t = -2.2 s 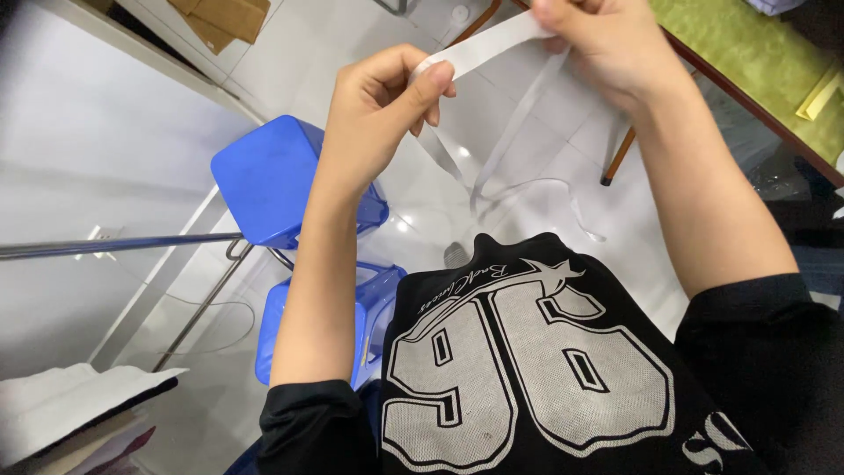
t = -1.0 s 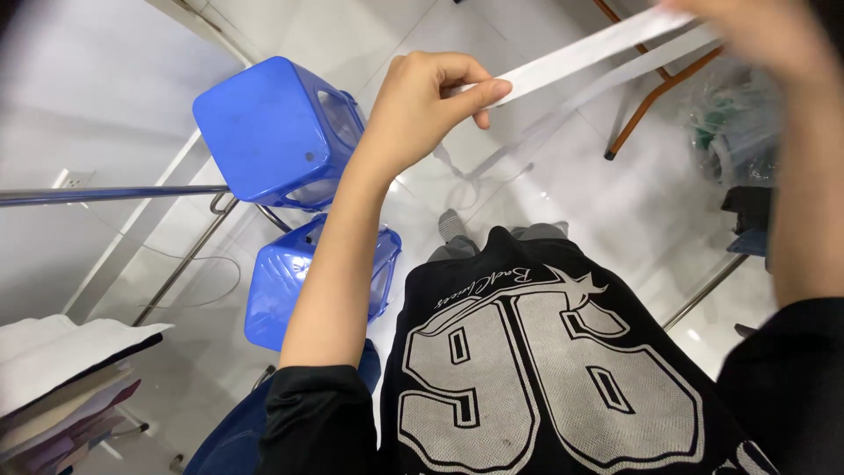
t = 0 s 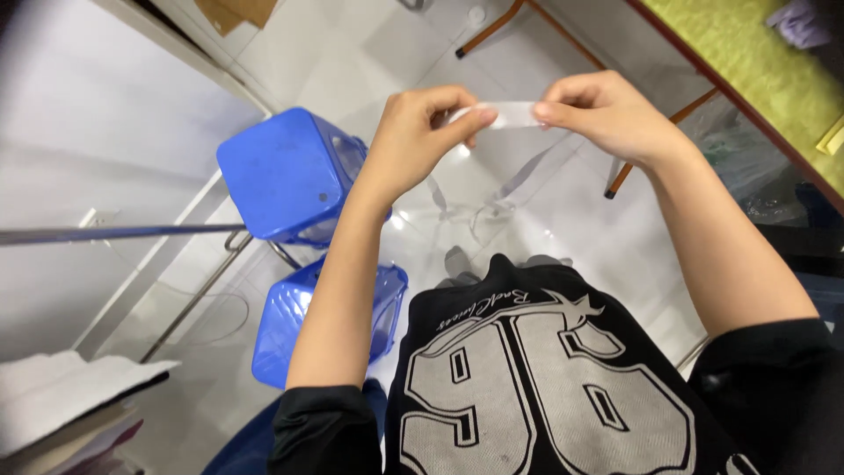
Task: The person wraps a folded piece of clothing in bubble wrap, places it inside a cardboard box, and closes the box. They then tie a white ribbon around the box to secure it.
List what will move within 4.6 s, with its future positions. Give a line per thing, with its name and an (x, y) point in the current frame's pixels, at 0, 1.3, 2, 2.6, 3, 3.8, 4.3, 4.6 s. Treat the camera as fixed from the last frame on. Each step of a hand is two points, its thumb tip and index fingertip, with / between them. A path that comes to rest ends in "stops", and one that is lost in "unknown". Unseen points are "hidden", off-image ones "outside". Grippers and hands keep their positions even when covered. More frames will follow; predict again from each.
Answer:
white satin ribbon: (514, 115) outside outside outside outside outside outside outside
left hand: (493, 114)/(480, 139) outside outside outside outside outside outside outside
right hand: (537, 110)/(547, 128) outside outside outside outside outside/(796, 3) (792, 2)/(780, 12) outside/(810, 1)

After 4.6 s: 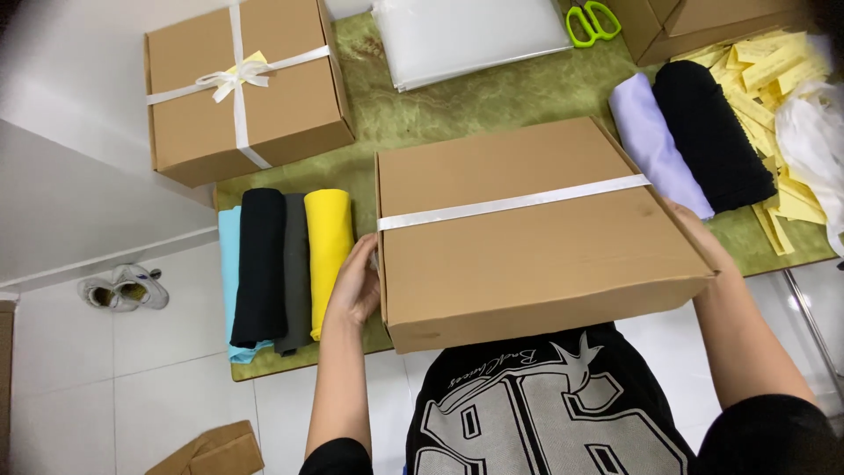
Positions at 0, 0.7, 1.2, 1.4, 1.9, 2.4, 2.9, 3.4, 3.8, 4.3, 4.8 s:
white satin ribbon: (514, 202) (381, 277) (385, 251) (384, 246) (395, 259) (413, 265) (439, 259) (459, 242) (504, 232) (521, 230) (533, 232)
brown cardboard box: (530, 231) (574, 194) (535, 136) (536, 135) (529, 141) stops
left hand: (376, 235)/(382, 236) (363, 227)/(368, 232) (359, 199)/(368, 207) (359, 195)/(365, 205) (372, 218)/(376, 214) (406, 248)/(408, 232) (429, 251)/(435, 242) (466, 243)/(475, 256) (509, 231)/(511, 233) (539, 236)/(540, 242) (539, 231)/(541, 241)
right hand: (649, 197)/(642, 200) (691, 162)/(703, 160) (677, 137)/(702, 142) (674, 135)/(701, 151) (662, 166)/(656, 184) (592, 209)/(580, 208) (564, 233)/(559, 223) (542, 232)/(541, 229) (523, 235)/(516, 234) (502, 248)/(500, 241) (590, 213)/(598, 196)

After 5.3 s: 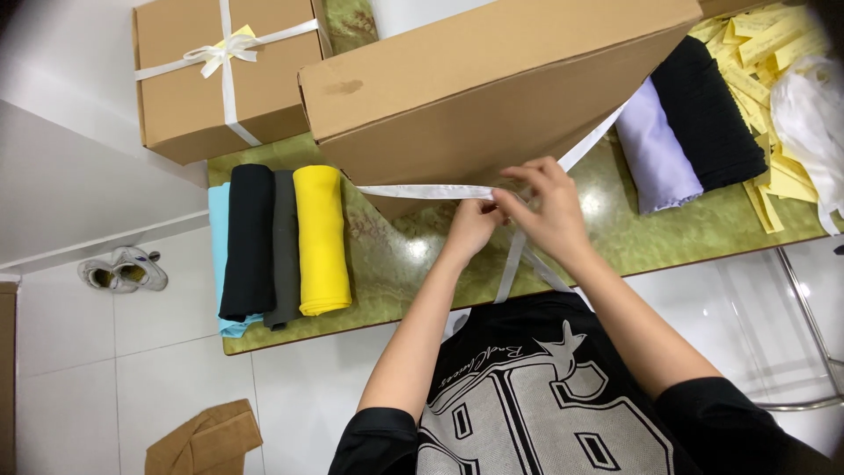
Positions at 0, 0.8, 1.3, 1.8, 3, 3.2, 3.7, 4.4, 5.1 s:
white satin ribbon: (485, 194) (506, 193) (502, 197) (503, 185) (508, 168) (507, 169) (502, 169) (515, 162) (509, 151)
left hand: (514, 204)/(515, 203) (505, 200)/(500, 179) (499, 210)/(496, 210) (513, 126)/(518, 123) (536, 82)/(548, 2) (535, 65)/(524, 46) (527, 104)/(510, 131) (544, 102)/(540, 103) (519, 33)/(506, 34)
right hand: (497, 194)/(505, 177) (533, 193)/(518, 191) (517, 203)/(518, 199) (511, 189)/(513, 196) (513, 177)/(513, 189) (512, 177)/(512, 188) (512, 175)/(510, 187) (515, 171)/(508, 178) (513, 168)/(506, 185)

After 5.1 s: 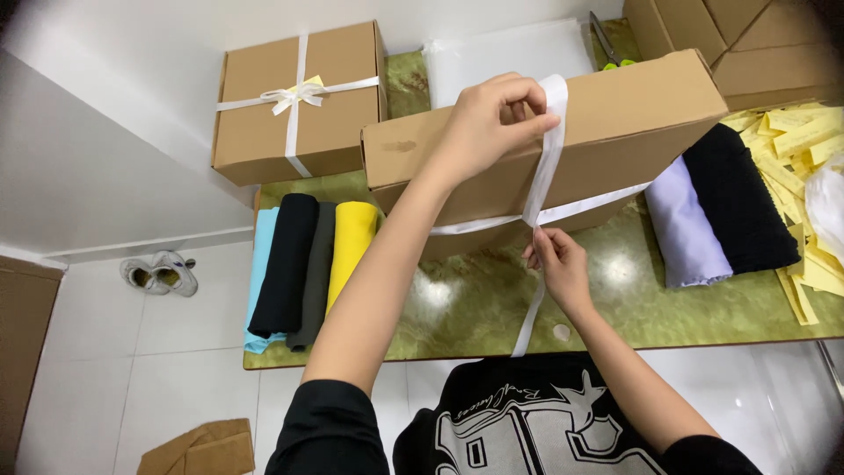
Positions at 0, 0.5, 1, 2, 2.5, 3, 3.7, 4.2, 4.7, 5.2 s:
white satin ribbon: (534, 218) (521, 208) (523, 210) (497, 186) (474, 192) (444, 229) (505, 182) (514, 195) (525, 201) (525, 199)
brown cardboard box: (538, 152) (538, 152) (528, 139) (488, 143) (467, 160) (456, 183) (497, 218) (517, 227) (510, 203) (513, 201)
left hand: (552, 121)/(540, 121) (524, 102)/(514, 107) (522, 103)/(522, 67) (502, 104)/(457, 68) (453, 108)/(425, 99) (394, 130)/(379, 76) (490, 272)/(509, 167) (515, 298)/(529, 253) (532, 293)/(526, 264) (521, 264)/(523, 240)
right hand: (537, 232)/(529, 247) (515, 229)/(513, 242) (513, 232)/(513, 239) (505, 256)/(497, 254) (507, 245)/(502, 255) (522, 228)/(512, 234) (569, 56)/(547, 44) (543, 127)/(528, 116) (551, 270)/(542, 258) (525, 327)/(515, 322)

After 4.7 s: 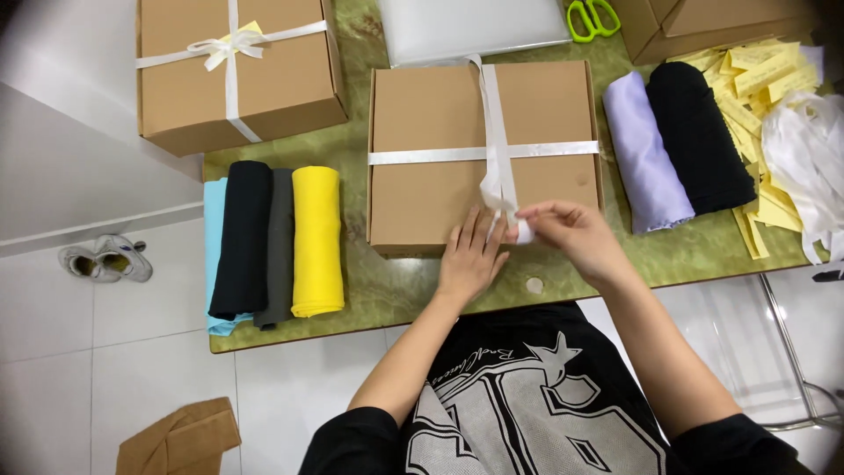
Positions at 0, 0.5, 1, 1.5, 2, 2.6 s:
left hand: (509, 248)/(502, 219) (496, 220)/(498, 195) (491, 193)/(483, 173) (404, 166)/(385, 152) (376, 169)/(367, 159) (511, 209)/(481, 174)
right hand: (528, 223)/(519, 212) (504, 283)/(493, 278) (550, 146)/(547, 133) (598, 146)/(615, 135) (597, 153)/(595, 154) (516, 152)/(527, 149)

